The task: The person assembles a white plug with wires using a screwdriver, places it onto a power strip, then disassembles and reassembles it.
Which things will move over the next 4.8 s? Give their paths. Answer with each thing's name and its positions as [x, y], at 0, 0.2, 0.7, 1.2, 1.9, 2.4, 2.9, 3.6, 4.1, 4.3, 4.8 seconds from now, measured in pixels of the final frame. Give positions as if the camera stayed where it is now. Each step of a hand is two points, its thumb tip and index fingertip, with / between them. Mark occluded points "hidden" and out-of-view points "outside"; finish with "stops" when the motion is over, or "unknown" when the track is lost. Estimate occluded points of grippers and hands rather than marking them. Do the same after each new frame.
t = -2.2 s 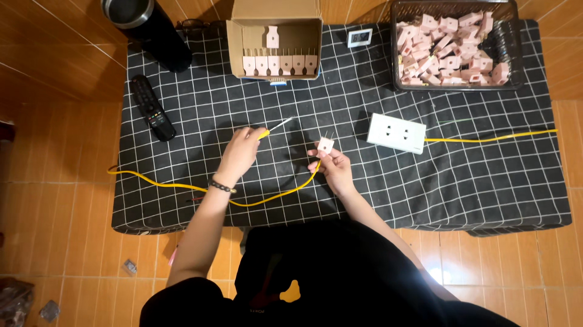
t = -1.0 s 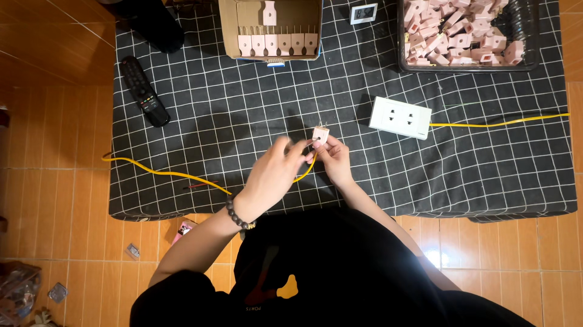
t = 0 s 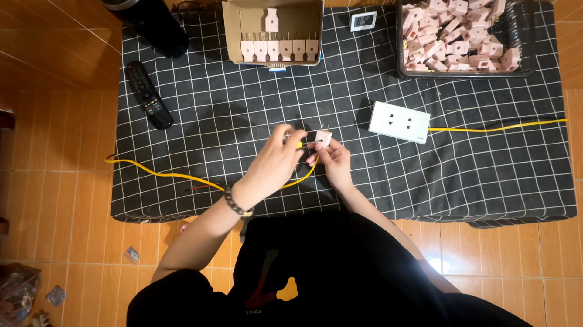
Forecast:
yellow-handled screwdriver: [300, 144] [303, 147] [300, 145] [299, 142] [296, 144] [300, 145] [299, 146] [295, 147] [272, 138] [272, 141] [273, 150]
left hand: [299, 151]/[303, 137] [295, 153]/[297, 151] [300, 141]/[290, 144] [302, 141]/[291, 145] [299, 152]/[308, 140] [295, 149]/[298, 140] [300, 142]/[294, 141] [291, 152]/[298, 144] [269, 145]/[273, 135] [294, 148]/[297, 136] [319, 152]/[324, 139]
right hand: [318, 144]/[315, 137] [318, 144]/[315, 137] [318, 145]/[315, 139] [317, 145]/[316, 138] [318, 145]/[315, 140] [318, 145]/[314, 142] [318, 146]/[319, 134] [318, 146]/[320, 130] [327, 141]/[317, 131] stops

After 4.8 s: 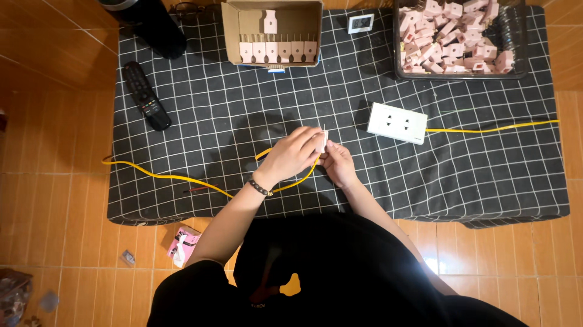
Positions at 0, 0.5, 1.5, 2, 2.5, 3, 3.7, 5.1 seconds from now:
yellow-handled screwdriver: [268, 152] [268, 152] [268, 152] [268, 152] [268, 152] [275, 148] [297, 162] [312, 164]
pinkish-white plug base: [324, 142] [321, 138] [325, 148] [325, 159] stops
pinkish-white plug cover: [322, 141] [285, 119] [278, 123] stops
brass plug pin: hidden [326, 130] [323, 124] [333, 135] [332, 146] [342, 139] [342, 145] [341, 151]
brass plug pin: hidden [318, 130] [318, 122] [330, 131] [319, 135] [340, 134] [341, 139] [341, 147]
left hand: [319, 152]/[323, 138] [285, 130]/[286, 119] [312, 147]/[317, 144] [318, 155]/[325, 148] [318, 151]/[322, 150] [270, 155]/[270, 136] [292, 171]/[294, 161] [300, 179]/[308, 169]
right hand: [328, 141]/[316, 144] [324, 142]/[315, 132] [324, 147]/[322, 137] [339, 136]/[335, 125] [336, 148]/[338, 142] [351, 138]/[351, 135] [350, 145]/[351, 140] [346, 151]/[347, 148]

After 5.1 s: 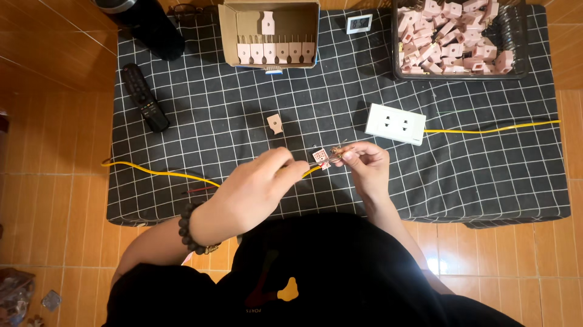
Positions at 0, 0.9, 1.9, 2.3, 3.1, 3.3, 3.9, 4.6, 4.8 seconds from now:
yellow-handled screwdriver: [306, 165] [297, 155] [295, 155] [287, 149] [239, 147] stops
brass plug pin: [338, 152] [338, 148] [339, 146] [341, 143] [336, 147] [336, 148] [333, 143] [328, 138] [328, 138]
left hand: [295, 180]/[304, 170] [287, 156]/[289, 150] [289, 159]/[289, 155] [277, 147]/[282, 146] [317, 164]/[320, 159] [317, 164]/[321, 161] [319, 166]/[325, 162] [317, 162]/[318, 151] [262, 150]/[259, 136]
right hand: [343, 152]/[345, 148] [341, 150]/[343, 145] [342, 147]/[345, 143] [342, 144]/[344, 139] [341, 146]/[341, 143] [339, 148]/[340, 147] [326, 157]/[328, 156] [316, 146]/[314, 146] [320, 145]/[316, 141]

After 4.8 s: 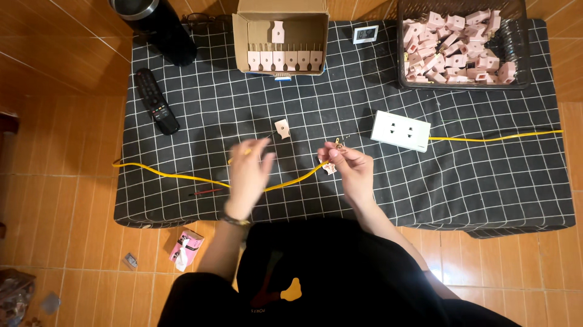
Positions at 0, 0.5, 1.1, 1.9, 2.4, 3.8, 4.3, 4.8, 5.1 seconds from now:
yellow-handled screwdriver: [249, 151] [255, 152] [294, 175] [298, 174] [302, 175] [297, 168] [257, 142] [247, 151] [247, 151]
brass plug pin: [342, 145] [340, 149] [338, 154] [339, 152] [343, 158] [341, 163] [340, 160] [337, 155] [336, 157]
left hand: [271, 154]/[268, 141] [244, 158]/[251, 147] [289, 185]/[294, 173] [294, 183]/[291, 171] [293, 188]/[306, 179] [293, 169]/[293, 163] [252, 142]/[255, 135] [294, 161]/[297, 156] [327, 167]/[329, 162]
right hand: [329, 150]/[324, 147] [331, 154]/[324, 147] [332, 157]/[324, 155] [342, 157]/[329, 145] [345, 155]/[337, 148] stops

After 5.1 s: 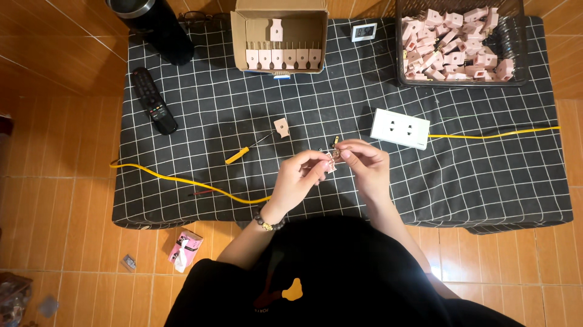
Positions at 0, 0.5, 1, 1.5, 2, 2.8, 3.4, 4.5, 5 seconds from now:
pinkish-white plug base: [328, 163] [328, 163] [328, 163] [328, 163] [328, 163] [328, 163] [328, 163] [339, 164] [346, 158]
yellow cable with stripped ends: [224, 193] [226, 207] [225, 208] [222, 210] [223, 210] [212, 216] stops
brass plug pin: [336, 153] [332, 154] [333, 156] [332, 160] [330, 166] [325, 141] [322, 127] [326, 134] [337, 153]
left hand: [328, 164]/[330, 158] [327, 167]/[329, 164] [325, 167]/[328, 166] [319, 165]/[322, 165] [318, 165]/[320, 165] [297, 161]/[296, 147] [300, 153]/[304, 148] [319, 137]/[325, 133] [332, 152]/[335, 150]
right hand: [341, 151]/[340, 146] [334, 155]/[336, 155] [332, 159]/[335, 151] [335, 158]/[332, 157] [333, 169]/[335, 164] [337, 144]/[336, 137] [325, 146]/[330, 138] [336, 160]/[338, 154] [337, 163]/[338, 146]

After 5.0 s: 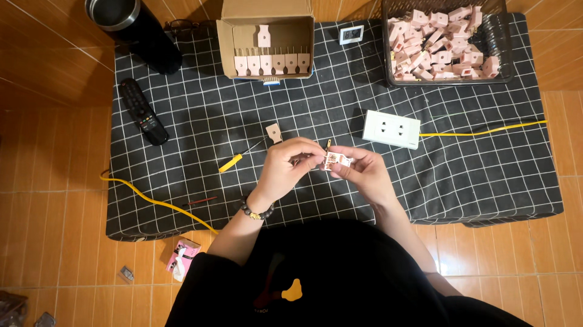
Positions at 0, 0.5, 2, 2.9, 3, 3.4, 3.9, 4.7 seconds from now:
pinkish-white plug base: [338, 162] [338, 168] [364, 150] [348, 161] [347, 160] [345, 160] [351, 148] [344, 147]
yellow cable with stripped ends: [206, 224] [206, 224] [206, 224] [206, 224] [206, 224] [206, 224] [208, 225] [174, 210]
brass plug pin: [328, 144] [328, 144] [330, 150] [337, 163] [336, 163] [335, 161] [338, 152] [337, 148]
brass plug pin: [329, 157] [331, 163] [353, 141] [336, 154] [336, 155] [335, 156] [342, 145] [341, 142]
left hand: [323, 157]/[326, 155] [317, 160]/[323, 162] [322, 155]/[326, 152] [326, 161]/[332, 161] [326, 161]/[332, 161] [323, 160]/[330, 162] [287, 190]/[285, 180] [217, 140]/[217, 134]
right hand: [330, 167]/[330, 149] [330, 175]/[333, 153] [350, 161]/[356, 134] [334, 176]/[337, 147] [335, 176]/[338, 147] [333, 170]/[335, 150] [342, 154]/[343, 139] [352, 151]/[344, 137]

